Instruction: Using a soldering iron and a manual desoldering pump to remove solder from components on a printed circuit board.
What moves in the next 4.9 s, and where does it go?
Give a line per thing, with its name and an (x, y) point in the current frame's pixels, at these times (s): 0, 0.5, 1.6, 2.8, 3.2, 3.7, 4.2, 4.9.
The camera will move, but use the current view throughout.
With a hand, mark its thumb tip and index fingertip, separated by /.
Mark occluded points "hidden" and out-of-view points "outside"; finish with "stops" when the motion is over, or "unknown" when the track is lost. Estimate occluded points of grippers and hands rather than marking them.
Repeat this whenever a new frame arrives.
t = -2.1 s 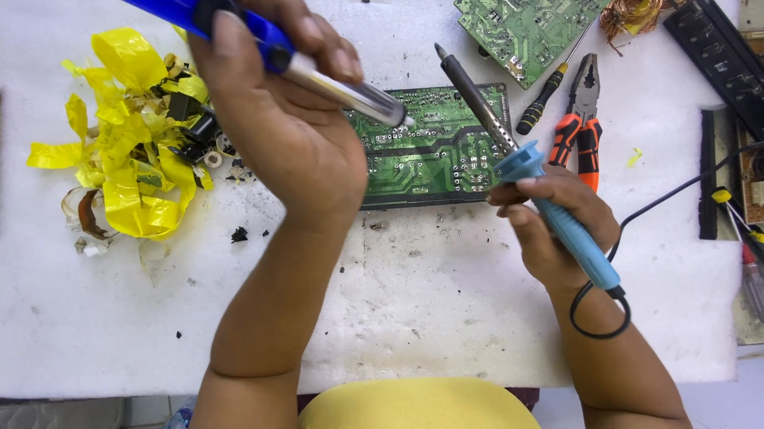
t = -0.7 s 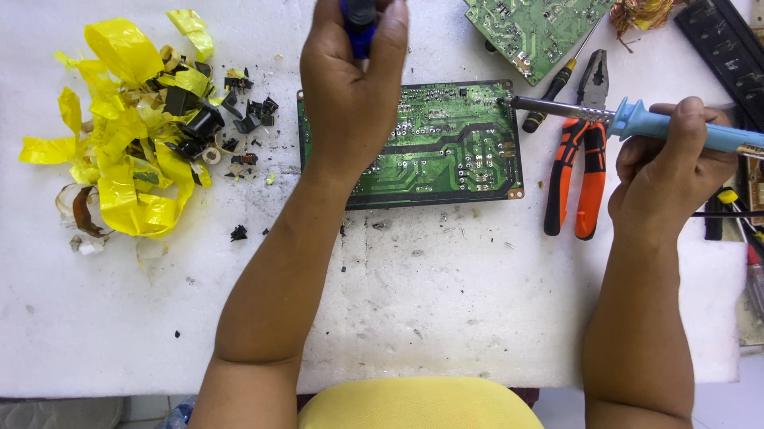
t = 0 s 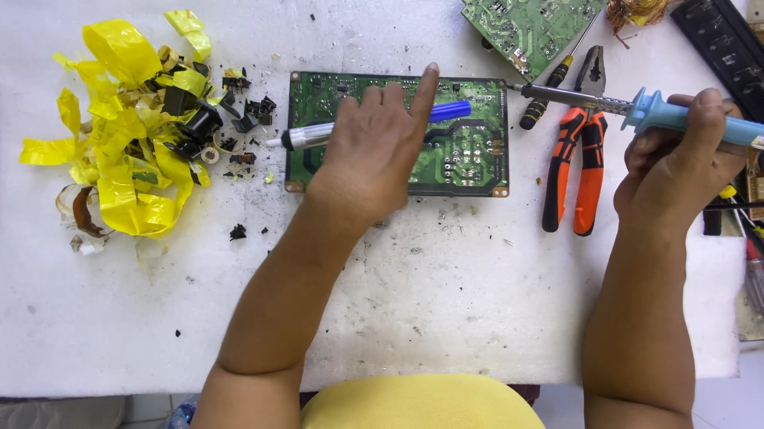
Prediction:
blue and silver desoldering pump: (370, 125) (404, 128) (381, 83) (370, 85) (375, 87) (383, 88) (412, 72) (404, 77)
soldering iron with light blue handle: (648, 111) (646, 103) (592, 124) (587, 129) (584, 131) stops
green circuit board with dark border: (398, 135) (380, 118) (342, 121) stops
left hand: (380, 175)/(431, 69) (478, 184)/(440, 127) (421, 85)/(415, 39) (402, 94)/(402, 62) (405, 97)/(408, 65) (412, 98)/(413, 66) (448, 86)/(441, 45) (434, 84)/(427, 42)
right hand: (712, 97)/(676, 109) (707, 93)/(669, 103) (629, 104)/(607, 118) (621, 113)/(603, 118) (618, 120)/(599, 120) stops

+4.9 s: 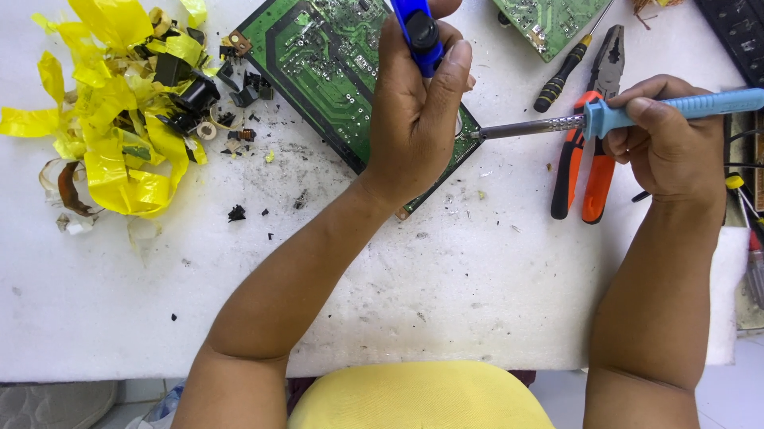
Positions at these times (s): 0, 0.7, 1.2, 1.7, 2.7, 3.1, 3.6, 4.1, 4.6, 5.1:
blue and silver desoldering pump: (424, 45) (429, 54) (429, 56) (432, 57) (472, 54) (365, 37) (346, 45) (367, 48) (376, 47) (396, 42)
soldering iron with light blue handle: (602, 119) (602, 125) (602, 126) (602, 127) (675, 93) (679, 96) (624, 118) (613, 118) (607, 119) (596, 121)
green circuit board with dark border: (355, 93) (355, 93) (355, 93) (355, 93) (355, 93) (355, 93) (355, 93) (355, 93) (355, 93) (354, 77)
left hand: (456, 54)/(452, 6) (462, 63)/(454, 16) (463, 62)/(457, 19) (467, 63)/(461, 21) (495, 82)/(501, 37) (351, 8)/(399, 28) outside/(350, 43) (369, 0)/(376, 24) (395, 13)/(389, 9) (417, 31)/(412, 11)
right hand: (631, 103)/(617, 107) (628, 112)/(616, 112) (628, 115)/(618, 114) (628, 116)/(618, 116) (723, 88)/(699, 90) (730, 87)/(706, 92) (672, 96)/(640, 107) (657, 96)/(628, 106) (644, 97)/(622, 109) (623, 104)/(610, 105)

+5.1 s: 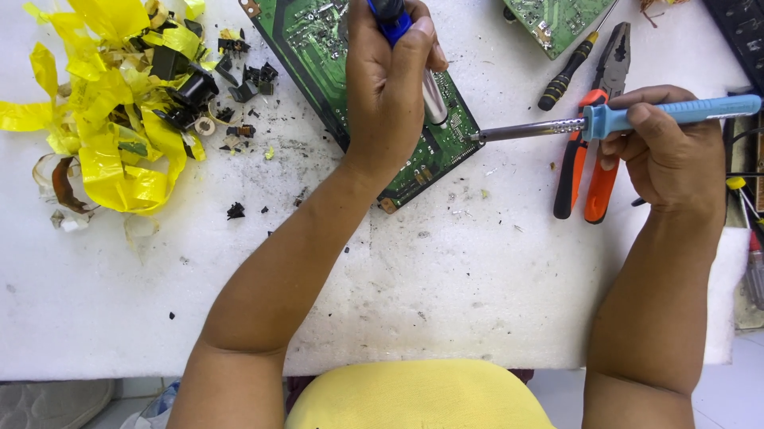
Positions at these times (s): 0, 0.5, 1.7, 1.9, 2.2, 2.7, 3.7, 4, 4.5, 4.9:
blue and silver desoldering pump: (402, 38) (416, 48) (433, 52) (332, 56) (307, 40) (310, 53) (375, 110) (349, 113) (333, 119) outside
soldering iron with light blue handle: (602, 120) (599, 120) (640, 108) (637, 106) (638, 105) (656, 92) (700, 79) (688, 81) (644, 103) (619, 107)
green circuit board with dark border: (359, 74) (366, 76) (366, 76) (366, 76) (366, 76) (369, 78) (421, 121) (412, 126) (397, 125) (395, 126)
left hand: (424, 27)/(420, 6) (440, 39)/(433, 18) (461, 44)/(463, 23) outside/(358, 48) outside/(287, 3) (347, 75)/(346, 50) (447, 214)/(453, 66) (420, 214)/(427, 53) (416, 212)/(405, 54) outside
right hand: (630, 104)/(616, 105) (626, 106)/(614, 103) (689, 87)/(656, 102) (687, 86)/(654, 99) (686, 87)/(658, 96) (715, 76)/(679, 85) outside/(722, 70) (755, 78)/(709, 71) (691, 87)/(672, 109) (659, 89)/(640, 101)

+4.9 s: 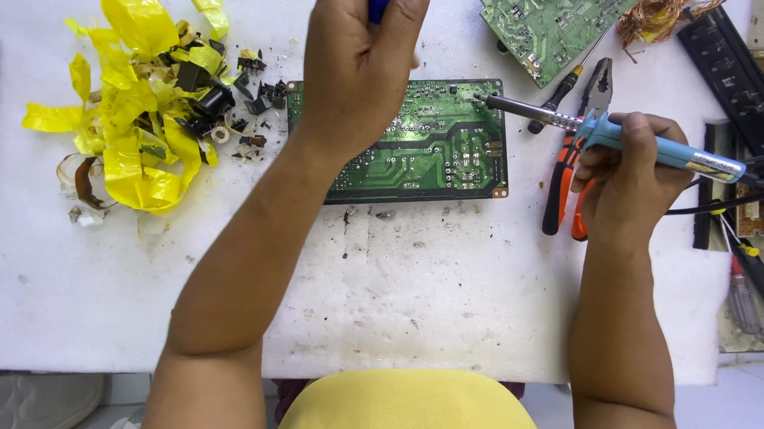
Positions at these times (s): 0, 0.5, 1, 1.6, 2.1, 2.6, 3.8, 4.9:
blue and silver desoldering pump: (376, 14) (368, 40) (391, 52) (389, 39) (395, 41) (395, 41) (403, 46) (429, 10)
soldering iron with light blue handle: (599, 131) (595, 132) (594, 134) (584, 144) (566, 152) (550, 163) (535, 168) (555, 158)
left hand: outside (395, 39)/(394, 3) (420, 60)/(421, 20) (415, 48)/(416, 8) (423, 51)/(423, 8) (423, 52)/(423, 9) (431, 58)/(427, 9) outside
right hand: (634, 116)/(618, 126) (630, 117)/(610, 124) (626, 120)/(608, 127) (605, 135)/(602, 142) (580, 151)/(586, 149) (559, 166)/(566, 165) (539, 175)/(549, 175) (563, 161)/(569, 157)

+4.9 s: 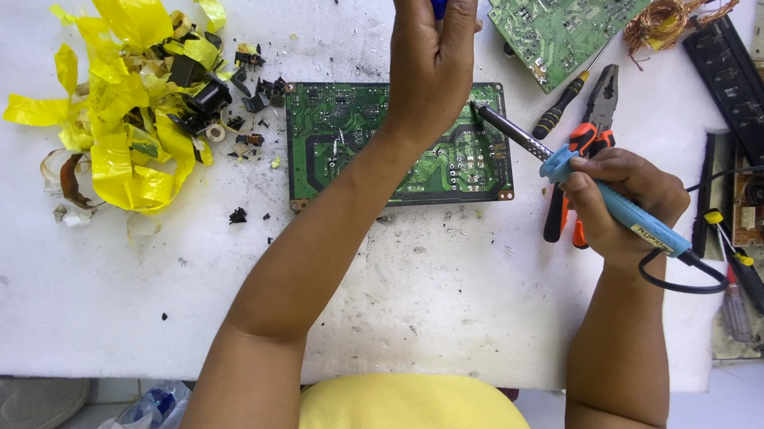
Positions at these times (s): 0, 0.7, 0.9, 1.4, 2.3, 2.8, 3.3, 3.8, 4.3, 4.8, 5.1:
blue and silver desoldering pump: (439, 12) (513, 21) (475, 10) (303, 43) (333, 27) (333, 30) (353, 28) (348, 33) (363, 20) (375, 23) (377, 21)
soldering iron with light blue handle: (562, 167) (693, 128) (670, 130) (609, 139) (605, 140) (597, 145) (602, 140) (599, 140) (556, 148) stops
left hand: outside (535, 26)/outside (503, 7)/outside outside/(299, 18) outside outside outside outside (391, 8)/outside (406, 15)/outside (408, 15)/outside
right hand: (570, 170)/(576, 166) (737, 136)/(711, 133) (719, 135)/(693, 133) (643, 136)/(628, 141) (639, 133)/(623, 139) (629, 137)/(616, 142) (632, 136)/(623, 140) (631, 133)/(619, 139) (586, 143)/(580, 142) (580, 146)/(574, 143) (580, 147)/(574, 144)

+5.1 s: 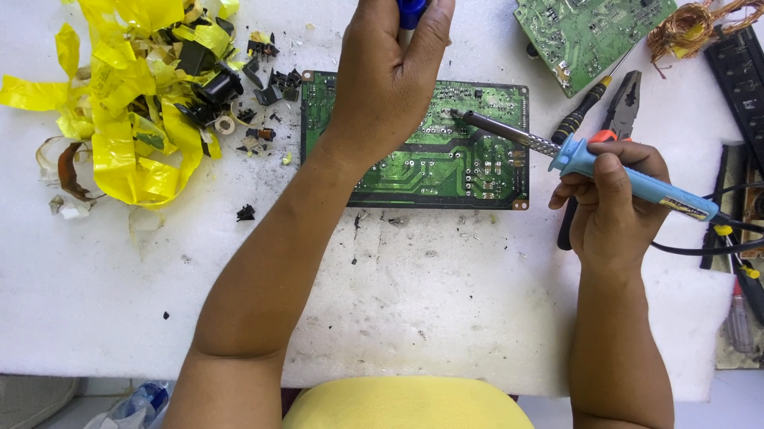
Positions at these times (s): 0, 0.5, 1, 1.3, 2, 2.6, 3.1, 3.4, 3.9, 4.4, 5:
soldering iron with light blue handle: (574, 156) (570, 162) (572, 158) (572, 160) (573, 147) (571, 152) (564, 156) (559, 161) (564, 159) (560, 162) (554, 165)
left hand: (445, 10)/outside (444, 13)/outside (441, 8)/outside (441, 8)/outside (426, 2)/(424, 13) (428, 7)/(433, 9) (437, 10)/outside (442, 11)/outside (443, 11)/outside (452, 18)/outside (429, 3)/outside
right hand: (605, 155)/(598, 152) (596, 160)/(592, 161) (601, 159)/(597, 158) (597, 161)/(595, 160) (591, 143)/(595, 137) (591, 149)/(593, 146) (578, 161)/(588, 156) (567, 170)/(582, 161) (577, 162)/(586, 156) (573, 165)/(588, 164) (566, 169)/(577, 167)

